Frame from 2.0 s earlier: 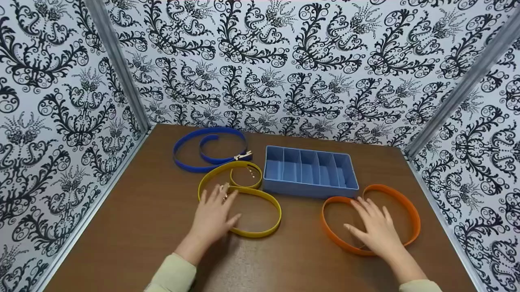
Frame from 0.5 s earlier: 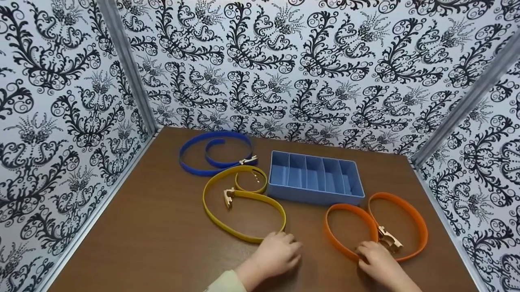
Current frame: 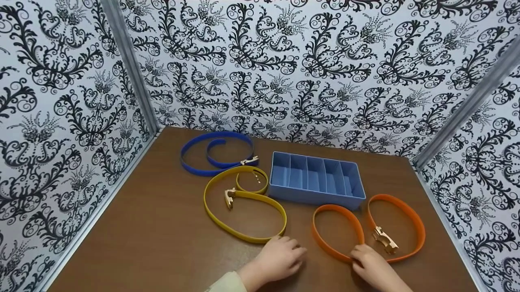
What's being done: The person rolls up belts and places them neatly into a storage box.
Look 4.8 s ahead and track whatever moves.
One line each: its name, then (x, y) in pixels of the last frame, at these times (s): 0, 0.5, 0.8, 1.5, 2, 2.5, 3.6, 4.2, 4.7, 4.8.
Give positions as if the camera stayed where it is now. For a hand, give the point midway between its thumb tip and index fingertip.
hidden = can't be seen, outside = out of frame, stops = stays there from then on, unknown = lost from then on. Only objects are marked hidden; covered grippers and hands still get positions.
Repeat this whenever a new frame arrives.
orange belt with gold buckle: (368, 232) (361, 233) (357, 233) (350, 234) (348, 234) (342, 232) (332, 229) stops
yellow belt with gold buckle: (245, 202) (245, 202) (245, 202) (243, 202) (241, 202) (234, 198) (224, 189) (218, 187) stops
left hand: (305, 259) (306, 259) (305, 258) (297, 260) (293, 261) (281, 251) (267, 229) (260, 228) (257, 227) (256, 227)
right hand: (352, 264) (344, 269) (338, 270) (328, 267) (326, 265) (317, 260) (303, 246) (315, 253) (323, 251) (322, 251)

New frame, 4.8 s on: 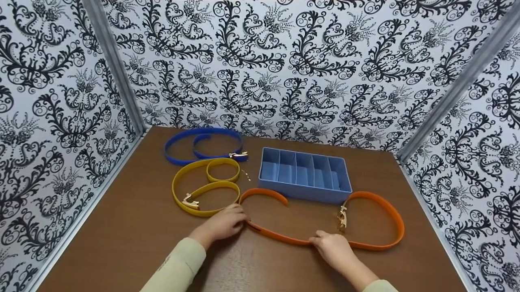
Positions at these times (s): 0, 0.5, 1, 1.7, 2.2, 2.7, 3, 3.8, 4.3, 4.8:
yellow belt with gold buckle: (206, 186) (204, 185) (202, 184) (203, 186) (202, 184) (199, 181) (197, 178) (194, 177) stops
left hand: (247, 224) (242, 221) (241, 220) (238, 211) (234, 209) (230, 204) (229, 201) (219, 202) stops
right hand: (313, 245) (314, 249) (318, 246) (315, 246) (311, 247) (312, 248) (312, 247) (315, 244) (321, 239) (321, 236)

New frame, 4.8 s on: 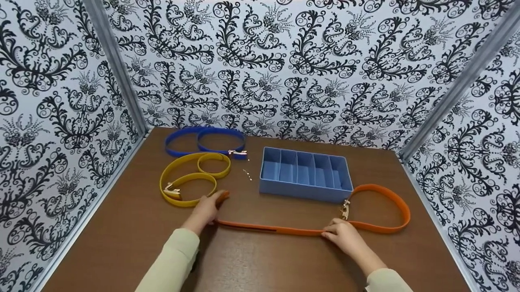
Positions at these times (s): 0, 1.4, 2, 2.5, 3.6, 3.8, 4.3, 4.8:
orange belt with gold buckle: (315, 221) (317, 222) (319, 222) (318, 221) (320, 214) (320, 213) (321, 213) (326, 210)
left hand: (221, 205) (222, 211) (226, 216) (225, 222) (229, 226) (230, 227) (234, 235) (243, 231)
right hand: (323, 235) (322, 235) (323, 235) (323, 235) (322, 221) (323, 219) (323, 219) (313, 212)

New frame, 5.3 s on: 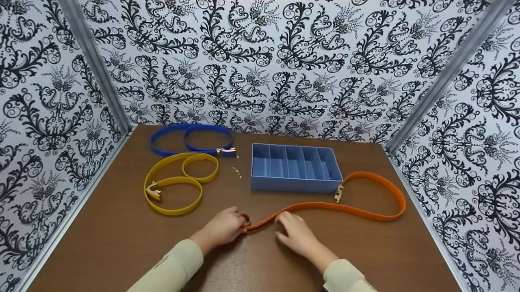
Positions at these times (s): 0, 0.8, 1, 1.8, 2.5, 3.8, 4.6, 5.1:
left hand: (246, 232) (267, 239) (268, 239) (263, 229) (252, 226) (256, 213) stops
right hand: (278, 230) (272, 232) (270, 235) (263, 236) (255, 234) (257, 227) stops

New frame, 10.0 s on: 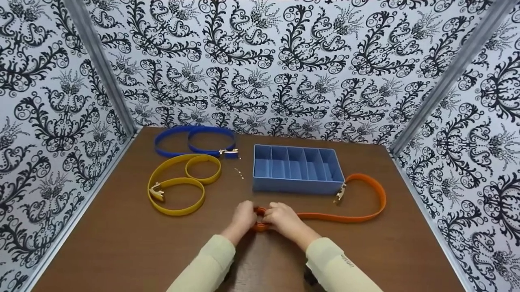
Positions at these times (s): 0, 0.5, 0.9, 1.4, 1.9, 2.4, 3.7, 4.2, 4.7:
orange belt with gold buckle: (322, 213) (322, 217) (324, 222) (323, 218) (322, 219) (322, 223) (321, 228) (320, 224) (319, 221)

